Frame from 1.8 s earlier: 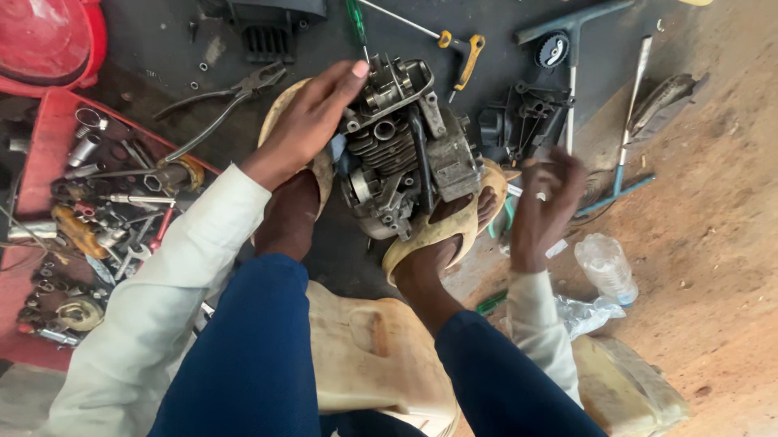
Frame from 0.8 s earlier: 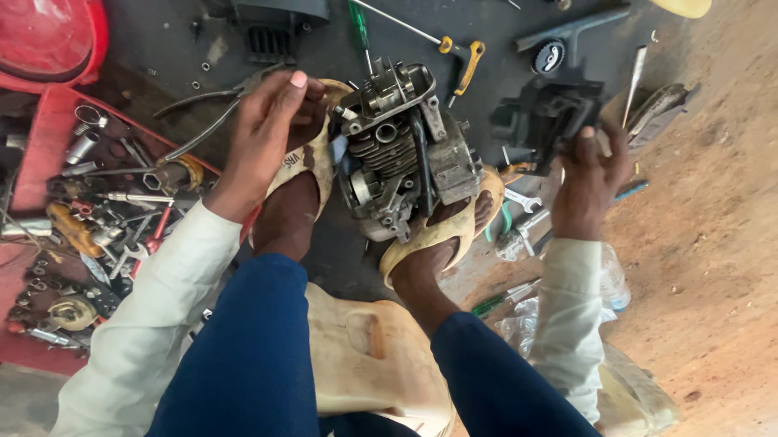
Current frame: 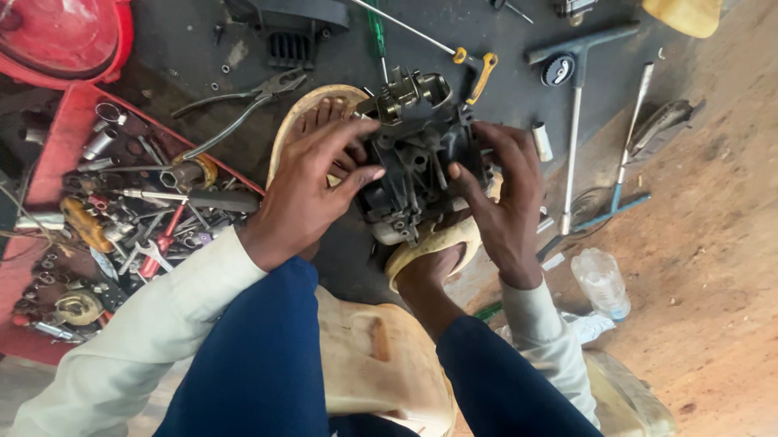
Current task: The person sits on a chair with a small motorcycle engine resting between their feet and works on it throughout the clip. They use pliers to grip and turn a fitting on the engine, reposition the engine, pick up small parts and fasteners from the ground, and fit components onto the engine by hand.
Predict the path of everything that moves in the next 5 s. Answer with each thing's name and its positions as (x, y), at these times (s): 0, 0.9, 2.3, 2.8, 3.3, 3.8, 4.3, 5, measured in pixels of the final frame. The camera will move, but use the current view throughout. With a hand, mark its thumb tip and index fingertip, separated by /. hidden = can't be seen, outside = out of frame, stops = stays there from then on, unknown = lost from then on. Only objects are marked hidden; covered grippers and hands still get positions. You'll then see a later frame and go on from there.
left hand: (378, 175)/(373, 131) (378, 170)/(384, 118) (391, 130)/(384, 127) (391, 124)/(384, 122) (244, 20)/outside (250, 55)/(237, 42) (431, 80)/(420, 66) (452, 37)/(434, 23)
right hand: (453, 169)/(474, 126) (445, 171)/(472, 112) (450, 115)/(448, 78) (454, 114)/(451, 91) (468, 174)/(504, 133) (418, 180)/(502, 94) (428, 188)/(479, 126) (430, 169)/(459, 111)

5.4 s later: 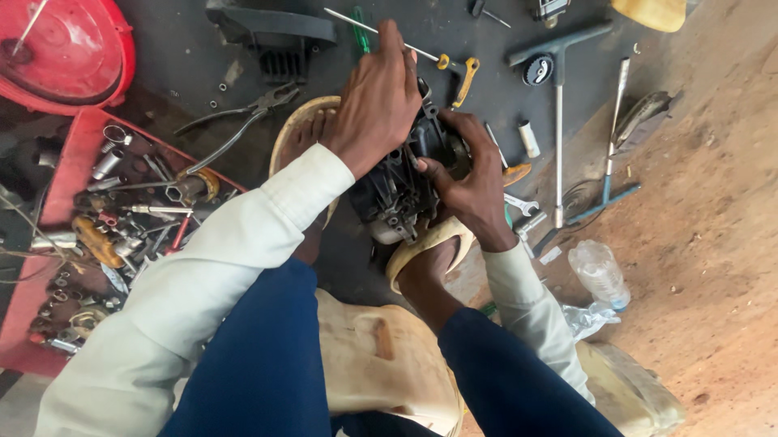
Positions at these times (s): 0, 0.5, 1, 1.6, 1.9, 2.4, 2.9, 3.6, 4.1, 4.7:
small metal engine block: (406, 170) (401, 167) (403, 173) (422, 174) (422, 173) (414, 170) (411, 172) (412, 173) (407, 174) (388, 182)
black plastic engine shroud: (394, 180) (390, 175) (389, 180) (395, 185) (391, 184) (387, 184) (384, 184) (386, 185) (391, 185) (365, 180)
short yellow-handled T key: (509, 170) (509, 170) (509, 170) (509, 170) (505, 172) (528, 174) (516, 185) (527, 149) (502, 174) (474, 180)
left hand: (424, 35)/(405, 23) (432, 22)/(411, 22) (434, 121)/(441, 107) (411, 128)/(435, 117) (430, 140)/(438, 114) (428, 133)/(449, 114) (433, 132)/(447, 118) (435, 131)/(450, 118) (427, 134)/(443, 117) (390, 118)/(410, 105)
right hand: (418, 166)/(438, 114) (412, 156)/(436, 107) (413, 170)/(439, 122) (512, 168)/(527, 145) (520, 188)/(513, 159) (528, 186)/(528, 163) (511, 189)/(529, 172) (516, 156)/(535, 134) (468, 208)/(480, 143) (451, 189)/(499, 126)

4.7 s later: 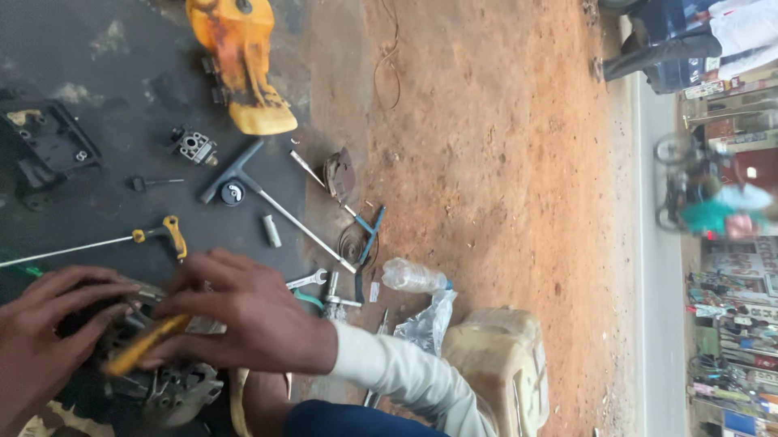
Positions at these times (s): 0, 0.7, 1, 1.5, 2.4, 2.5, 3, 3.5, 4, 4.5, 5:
small metal engine block: (158, 364) (157, 354) (140, 367) (146, 369) (148, 363) (145, 364) (145, 358) stops
black plastic engine shroud: (128, 382) (118, 361) (117, 365) (115, 372) (123, 373) (119, 380) (127, 378) (133, 374) stops
short yellow-handled T key: (148, 342) (160, 342) (132, 331) (148, 341) (126, 356) (109, 359) (133, 338) (97, 343) (110, 355) (130, 352) (81, 353)
left hand: (115, 312)/(129, 288) (115, 311)/(120, 290) (110, 315)/(106, 285) (123, 304)/(125, 281) (134, 300)/(133, 280) (135, 299)/(134, 280) (145, 301)/(141, 280) (130, 298)/(145, 277) stops
right hand: (151, 356)/(149, 288) (155, 370)/(142, 314) (131, 361)/(119, 275) (143, 387)/(123, 314) (161, 367)/(143, 312) (146, 367)/(133, 302) (187, 357)/(152, 293) (167, 325)/(141, 261) (169, 359)/(152, 304) (168, 294)/(141, 268) (163, 321)/(118, 277)

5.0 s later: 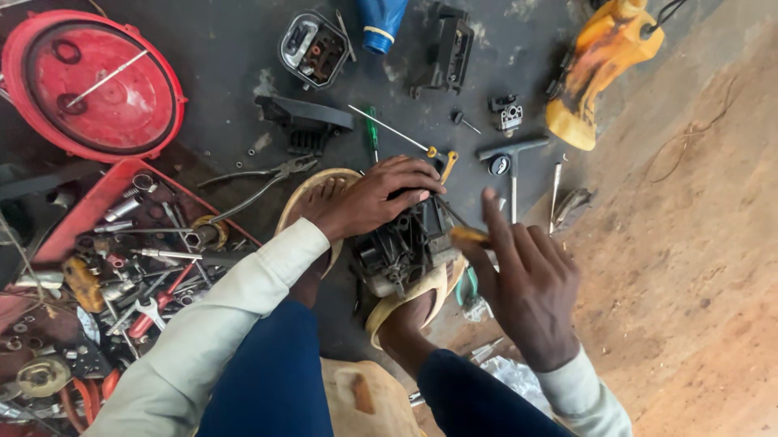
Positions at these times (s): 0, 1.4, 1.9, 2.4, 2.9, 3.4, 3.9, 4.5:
black plastic engine shroud: (387, 246) (386, 247) (386, 245) (389, 246) (388, 245) (385, 243) (386, 233) (378, 232)
short yellow-handled T key: (467, 232) (466, 231) (468, 248) (471, 241) (475, 242) (449, 254) (444, 250) (438, 244)
left hand: (424, 196)/(438, 190) (425, 197)/(439, 192) (425, 196)/(439, 190) (426, 198)/(440, 192) (425, 196)/(438, 189) (415, 197)/(431, 186) (409, 192)/(425, 182) (406, 190)/(423, 182)
right hand: (466, 237)/(483, 193) (463, 239)/(481, 202) (467, 266)/(477, 224) (469, 266)/(467, 220) (469, 241)/(465, 209) (458, 226)/(458, 191) (447, 218)/(461, 177) (436, 250)/(438, 214)

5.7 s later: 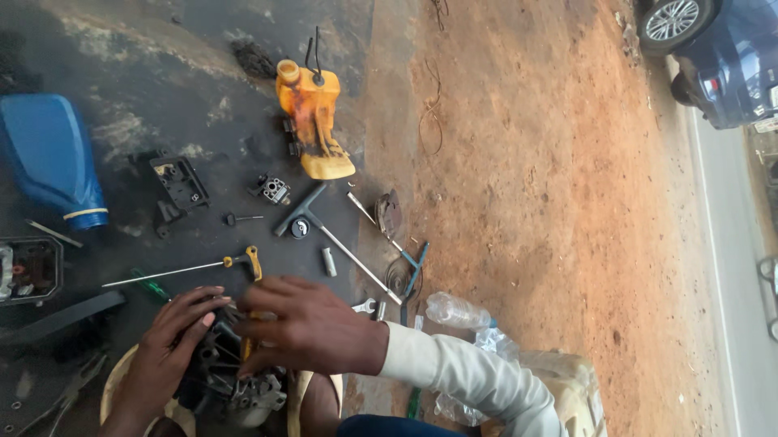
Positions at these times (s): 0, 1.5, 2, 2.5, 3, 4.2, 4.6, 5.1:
small metal engine block: (237, 370) (237, 375) (237, 370) (236, 365) (237, 366) (244, 360) (247, 356) (247, 353)
black plastic engine shroud: (213, 370) (214, 376) (216, 372) (222, 380) (225, 382) (232, 378) (235, 374) (236, 372)
short yellow-handled T key: (249, 340) (227, 338) (240, 343) (223, 341) (245, 339) (260, 327) (241, 344) (287, 335)
left hand: (209, 317)/(225, 301) (212, 316)/(227, 298) (214, 315)/(229, 298) (223, 310)/(236, 293) (228, 310)/(239, 293) stops
right hand: (253, 372)/(247, 332) (250, 352)/(237, 319) (252, 370)/(234, 325) (252, 338)/(228, 288) (274, 304)/(261, 301) (275, 313)/(266, 292) (282, 348)/(253, 313) (292, 301)/(281, 277)

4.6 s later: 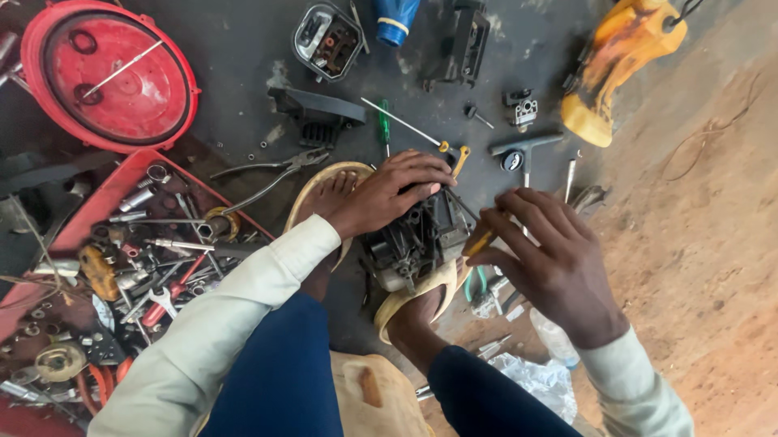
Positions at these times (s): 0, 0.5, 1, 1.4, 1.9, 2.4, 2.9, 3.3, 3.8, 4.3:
short yellow-handled T key: (483, 237) (487, 251) (538, 229) (490, 222) (484, 214) stops
small carburetor: (523, 109) (523, 109) (523, 109) (523, 109) (523, 109) (523, 109) (515, 134) (484, 254) (479, 244) (468, 246)
left hand: (435, 191)/(450, 184) (435, 190)/(449, 183) (435, 193)/(449, 184) (399, 192)/(408, 162) (389, 185)/(396, 162) (399, 181)/(405, 166) (374, 195)/(380, 174) (394, 239)/(400, 206) (395, 252)/(408, 218) (395, 254)/(411, 219)
right hand: (479, 259)/(489, 215) (498, 224)/(502, 196) (525, 232)/(529, 218) (483, 233)/(482, 217) (430, 254)/(453, 216) (487, 181)/(499, 164) (523, 133)/(516, 115) (516, 266)/(476, 241) (479, 269)/(483, 227) (456, 269)/(479, 222)

